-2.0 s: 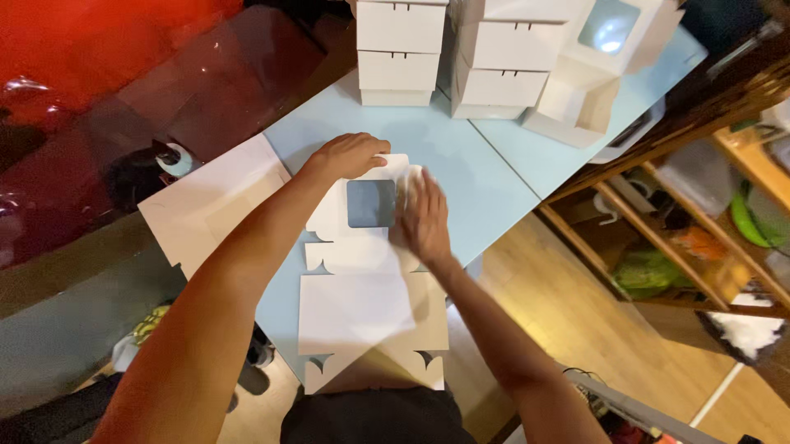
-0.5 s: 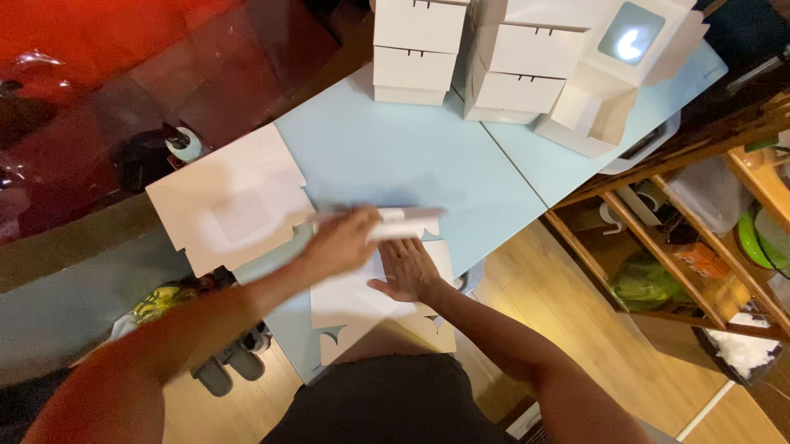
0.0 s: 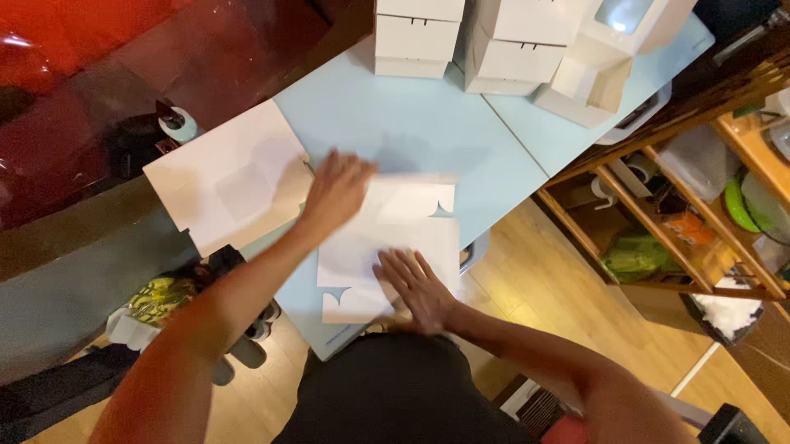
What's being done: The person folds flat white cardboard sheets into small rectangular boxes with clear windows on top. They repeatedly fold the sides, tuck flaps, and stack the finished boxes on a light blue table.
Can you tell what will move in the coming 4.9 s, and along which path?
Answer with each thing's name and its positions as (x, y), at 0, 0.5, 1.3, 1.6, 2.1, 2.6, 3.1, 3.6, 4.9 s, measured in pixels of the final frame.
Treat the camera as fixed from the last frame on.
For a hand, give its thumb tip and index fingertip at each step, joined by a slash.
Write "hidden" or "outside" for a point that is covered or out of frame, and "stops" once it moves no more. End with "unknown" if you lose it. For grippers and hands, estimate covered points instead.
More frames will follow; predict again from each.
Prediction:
white cardboard window box: (388, 244) (392, 208) (390, 211) (392, 213) (397, 212) (395, 222) (396, 227) (398, 192) (389, 170)
left hand: (360, 183)/(372, 167) (355, 190)/(349, 164) (354, 160)/(326, 140) (357, 153)/(349, 137) (354, 175)/(331, 160) (362, 207)/(358, 193) (351, 255)/(321, 237) (357, 241)/(358, 219) (377, 275)/(370, 248)
right hand: (386, 330)/(380, 264) (398, 283)/(401, 280) (444, 168)/(469, 152) (437, 151)/(442, 143) (426, 174)/(457, 156) (424, 209)/(431, 191) (448, 254)/(481, 245) (437, 250)/(445, 230) (418, 275)/(417, 251)

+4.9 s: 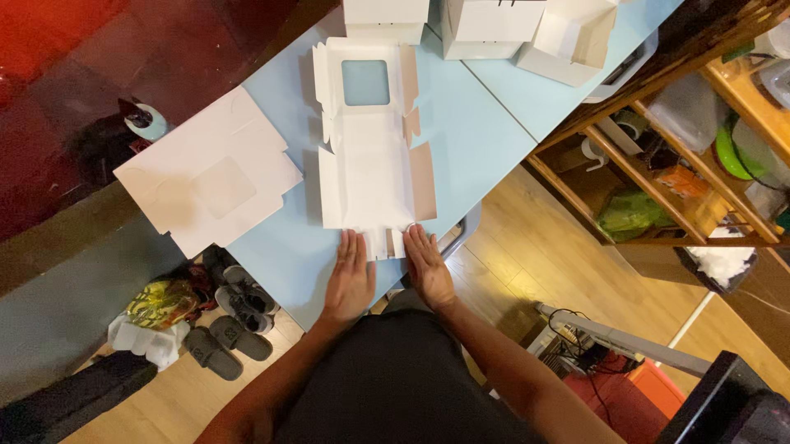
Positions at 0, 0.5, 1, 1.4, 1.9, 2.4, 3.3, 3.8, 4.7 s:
left hand: (369, 260)/(359, 232) (425, 216)/(406, 194) (412, 202)/(411, 202) (415, 201)/(414, 206) (353, 224)/(335, 225) (346, 253)/(340, 259) (347, 228)/(341, 225) (399, 171)/(380, 162) (396, 162)/(395, 168)
right hand: (410, 255)/(408, 231) (421, 257)/(428, 248) (426, 236)/(423, 226) (420, 208)/(420, 213) (318, 193)/(347, 194) (355, 194)/(352, 193) (339, 211)/(347, 205) (384, 95)/(400, 85) (402, 140)/(402, 144)

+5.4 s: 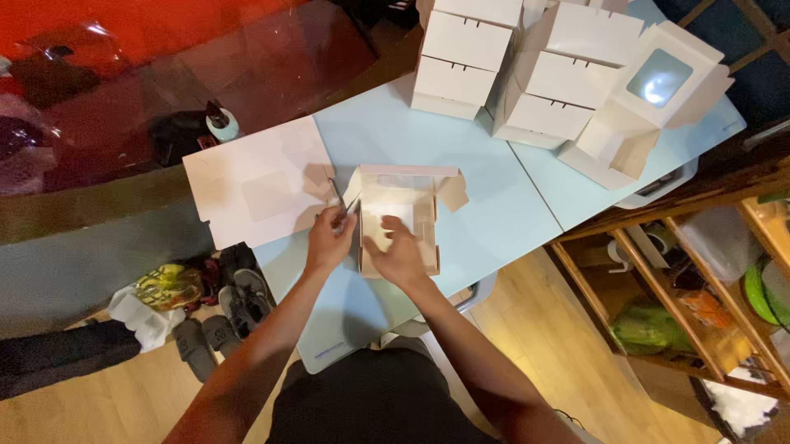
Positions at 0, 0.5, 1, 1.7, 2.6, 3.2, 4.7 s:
white cardboard window box: (400, 216) (398, 204) (398, 225) (401, 266) (651, 164) (653, 108) (643, 119)
left hand: (354, 215)/(345, 215) (361, 197)/(354, 211) (377, 213)/(369, 202) (373, 239)/(368, 255) (601, 152)/(600, 129) (517, 207)/(512, 204) (589, 169)/(599, 146)
right hand: (366, 240)/(384, 219) (367, 230)/(364, 230) (416, 247)/(427, 238) (432, 248)/(431, 262) (661, 212)/(656, 204) (671, 149)/(669, 147) (681, 155)/(686, 144)

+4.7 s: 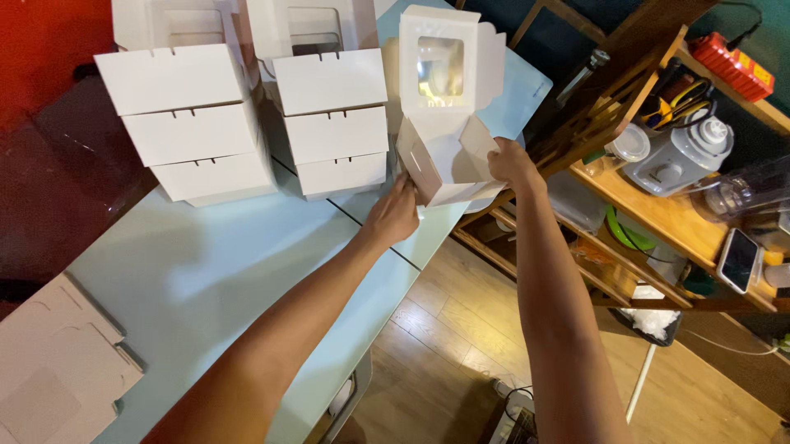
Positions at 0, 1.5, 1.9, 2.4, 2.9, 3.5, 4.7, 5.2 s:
white cardboard window box: (52, 376) (44, 376) (29, 377) (212, 402) (248, 385) (254, 397) (241, 397) (246, 356)
left hand: (411, 205)/(412, 177) outside/(8, 421) outside (107, 355)/(101, 344) (181, 285)/(190, 271) (186, 294)/(197, 274) (149, 388)/(144, 356) (140, 393)/(116, 374)
right hand: (494, 153)/(496, 136) (374, 228)/(404, 212) outside (194, 435)/(203, 408) (233, 273)/(230, 261) (230, 382)/(224, 344) outside outside/(265, 423)

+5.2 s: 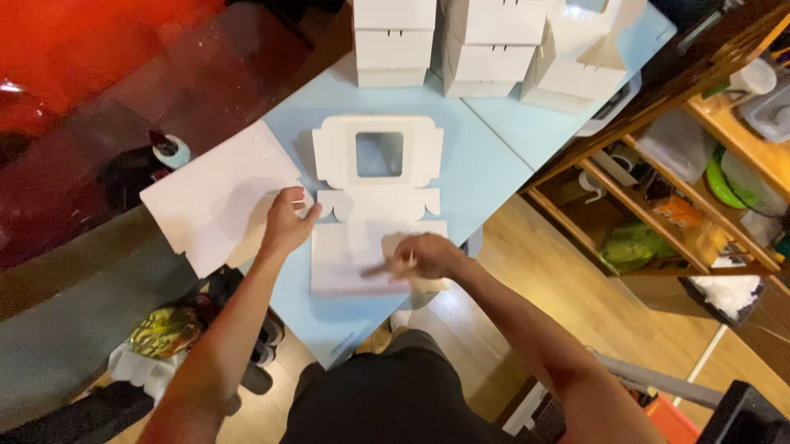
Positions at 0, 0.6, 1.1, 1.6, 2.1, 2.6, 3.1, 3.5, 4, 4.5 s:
white cardboard window box: (378, 216) (384, 223) (385, 223) (386, 226) (385, 228) (384, 202) (388, 199) (382, 188) (380, 183) (380, 180)
left hand: (321, 205)/(302, 190) (373, 170)/(357, 136) (345, 219)/(313, 206) (381, 232)/(366, 201) (349, 279)/(315, 266) (354, 267)/(337, 232) (370, 282)/(350, 250) (352, 287)/(347, 282) (331, 285)/(314, 263) (435, 214)/(422, 212)
right hand: (396, 273)/(405, 251) (395, 165)/(407, 132) (424, 212)/(450, 201) (392, 226)/(409, 197) (430, 272)/(447, 275) (426, 261)/(431, 236) (419, 275)/(455, 245) (434, 278)/(433, 275) (426, 276)/(429, 268) (428, 271)/(422, 270)

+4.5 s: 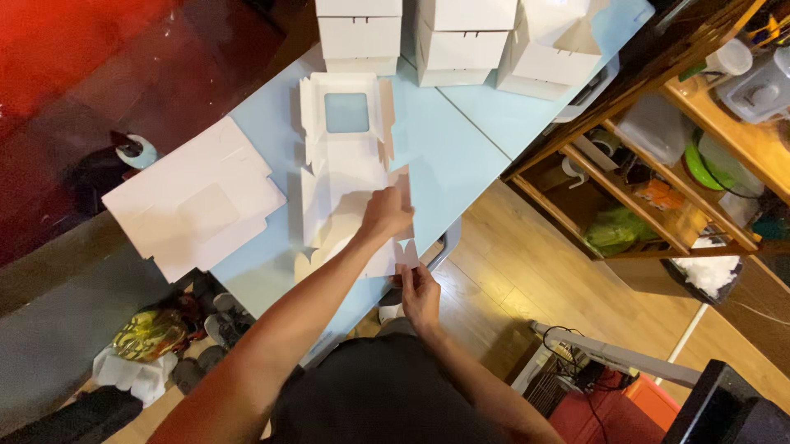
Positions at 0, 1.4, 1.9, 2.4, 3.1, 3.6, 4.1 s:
white cardboard window box: (353, 175) (353, 162) (347, 164) (342, 165) (343, 158) (346, 173) (348, 193)
left hand: (411, 207)/(398, 206) (325, 249)/(316, 235) (326, 254)/(324, 234) (318, 235)/(321, 236) (380, 180)/(374, 187) (385, 187)/(385, 191) (335, 219)/(335, 220)
right hand: (405, 266)/(399, 265) (319, 218)/(333, 222) (332, 223)/(334, 227) (324, 232)/(331, 238) (384, 140)/(383, 140) (387, 170)/(386, 166) (382, 209)/(393, 193)

